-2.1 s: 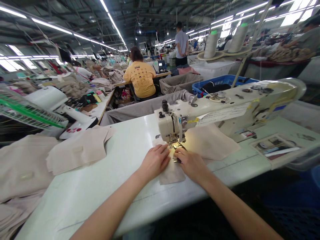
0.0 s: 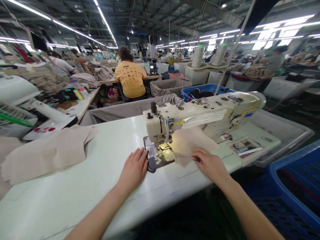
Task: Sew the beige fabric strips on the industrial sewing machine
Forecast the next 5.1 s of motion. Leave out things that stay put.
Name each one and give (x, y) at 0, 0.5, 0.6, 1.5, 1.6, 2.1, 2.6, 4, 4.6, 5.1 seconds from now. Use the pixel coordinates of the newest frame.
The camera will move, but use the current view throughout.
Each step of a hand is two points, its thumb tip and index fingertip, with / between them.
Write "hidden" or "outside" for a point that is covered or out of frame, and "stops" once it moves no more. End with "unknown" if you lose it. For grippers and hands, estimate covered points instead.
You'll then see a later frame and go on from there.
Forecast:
beige fabric piece: (193, 144) (179, 162) (178, 167) (152, 177) (152, 174) (150, 178) (150, 180) (149, 178) stops
small dark thread snips: (198, 159) (194, 183) (196, 187) (183, 171) (180, 176) (177, 175) (179, 175) (177, 170) stops
left hand: (147, 160)/(149, 152) (166, 170)/(178, 158) (167, 173)/(178, 162) (133, 175)/(133, 183) (133, 175)/(131, 186) (126, 179)/(126, 176) (124, 184)/(130, 182) (125, 179)/(130, 180) stops
right hand: (198, 159)/(193, 157) (198, 182)/(188, 184) (195, 182)/(188, 188) (170, 169)/(178, 167) (168, 175)/(175, 172) (168, 174)/(168, 173) (169, 175)/(170, 174) (169, 168)/(168, 170) stops

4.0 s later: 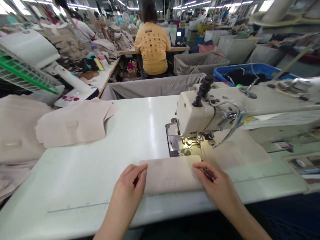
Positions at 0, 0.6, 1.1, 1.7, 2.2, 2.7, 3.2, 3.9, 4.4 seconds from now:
beige fabric piece: (171, 175) (171, 174) (170, 174) (172, 165) (176, 145) (175, 143) (177, 139) (172, 128) (171, 126)
small dark thread snips: (207, 174) (207, 175) (205, 173) (199, 177) (190, 174) (190, 172) (189, 170) (187, 158) (190, 164)
left hand: (145, 171)/(149, 170) (146, 170)/(148, 169) (146, 170)/(148, 169) (152, 156)/(151, 156) (177, 136)/(179, 130) (177, 136)/(182, 130) (177, 136)/(177, 133) (181, 152)/(186, 150) (179, 150)/(185, 144)
right hand: (196, 169)/(193, 169) (196, 171)/(192, 173) (195, 169)/(191, 170) (197, 173)/(194, 170) (186, 171)/(185, 165) (187, 169)/(185, 165) (187, 168)/(184, 163) (188, 158)/(181, 149) (191, 165)/(184, 154)

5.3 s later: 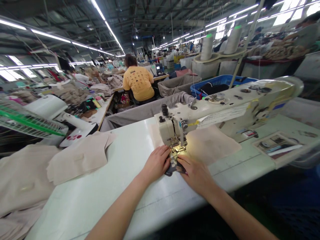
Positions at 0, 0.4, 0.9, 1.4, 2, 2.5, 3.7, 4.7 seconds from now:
beige fabric piece: (159, 139) (158, 138) (155, 170) (156, 171) (156, 171) (158, 172) (152, 153) (163, 167)
small dark thread snips: (181, 168) (181, 168) (185, 171) (184, 171) (185, 172) (187, 178) (181, 169) (197, 168)
left hand: (169, 158)/(173, 151) (170, 157)/(171, 149) (172, 165)/(175, 159) (175, 163)/(176, 158) (175, 163)/(177, 157) (179, 178)/(182, 170) (172, 156)/(174, 153) (148, 161)/(144, 162)
right hand: (182, 169)/(176, 160) (182, 169)/(176, 160) (182, 170)/(177, 165) (182, 171)/(178, 168) (183, 171)/(178, 168) (186, 176)/(179, 168) (181, 169)/(176, 161) (194, 168)/(185, 164)

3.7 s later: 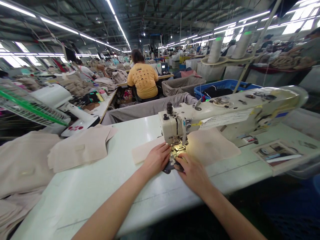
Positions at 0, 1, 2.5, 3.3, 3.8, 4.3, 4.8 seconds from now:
beige fabric piece: (151, 150) (162, 164) (154, 163) (155, 163) (152, 148) (151, 147) (175, 182)
small dark thread snips: (179, 167) (195, 168) (182, 170) (183, 174) (178, 160) (180, 167) (184, 175)
left hand: (171, 155)/(174, 151) (148, 157)/(143, 158) (173, 163)/(176, 155) (175, 172)/(178, 169) (173, 156)/(174, 156) (170, 155)/(172, 149) (176, 176)/(178, 170)
right hand: (179, 168)/(175, 160) (193, 167)/(184, 163) (191, 172)/(176, 167) (191, 173)/(177, 166) (182, 159)/(173, 157) (187, 168)/(174, 161) (186, 176)/(177, 168)

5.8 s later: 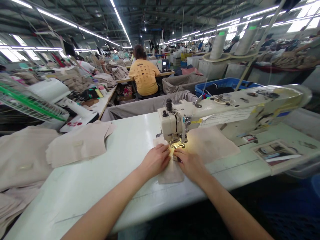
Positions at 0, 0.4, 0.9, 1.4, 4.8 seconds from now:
beige fabric piece: (169, 160) (169, 160) (169, 161) (168, 158) (161, 172)
small dark thread snips: (178, 159) (188, 165) (188, 166) (188, 166) (192, 166)
right hand: (180, 159)/(173, 158) (190, 165)/(184, 162) stops

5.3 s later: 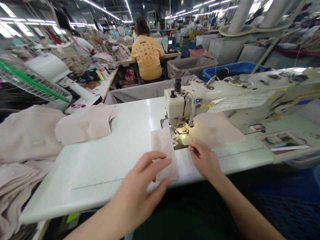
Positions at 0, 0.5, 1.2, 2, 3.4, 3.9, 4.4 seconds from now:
beige fabric piece: (164, 152) (158, 114) hidden hidden hidden hidden hidden
beige fabric piece: (215, 131) (215, 131) (216, 130) (207, 172) (162, 154) (163, 157) (163, 158)
small dark thread snips: (195, 151) (211, 148) (208, 146) (234, 160) (191, 155) (193, 157) (193, 157)
left hand: (164, 184)/(170, 166) (164, 131)/(164, 126) (183, 150)/(184, 152) (178, 175)/(184, 172) (140, 154)/(138, 149) (141, 160)/(147, 159) (141, 161)/(147, 159)
right hand: (192, 150)/(187, 147) (205, 147)/(202, 145) (203, 144)/(203, 149) (218, 156)/(216, 155) (182, 153)/(182, 154) (182, 155)/(183, 155) (182, 155)/(183, 156)

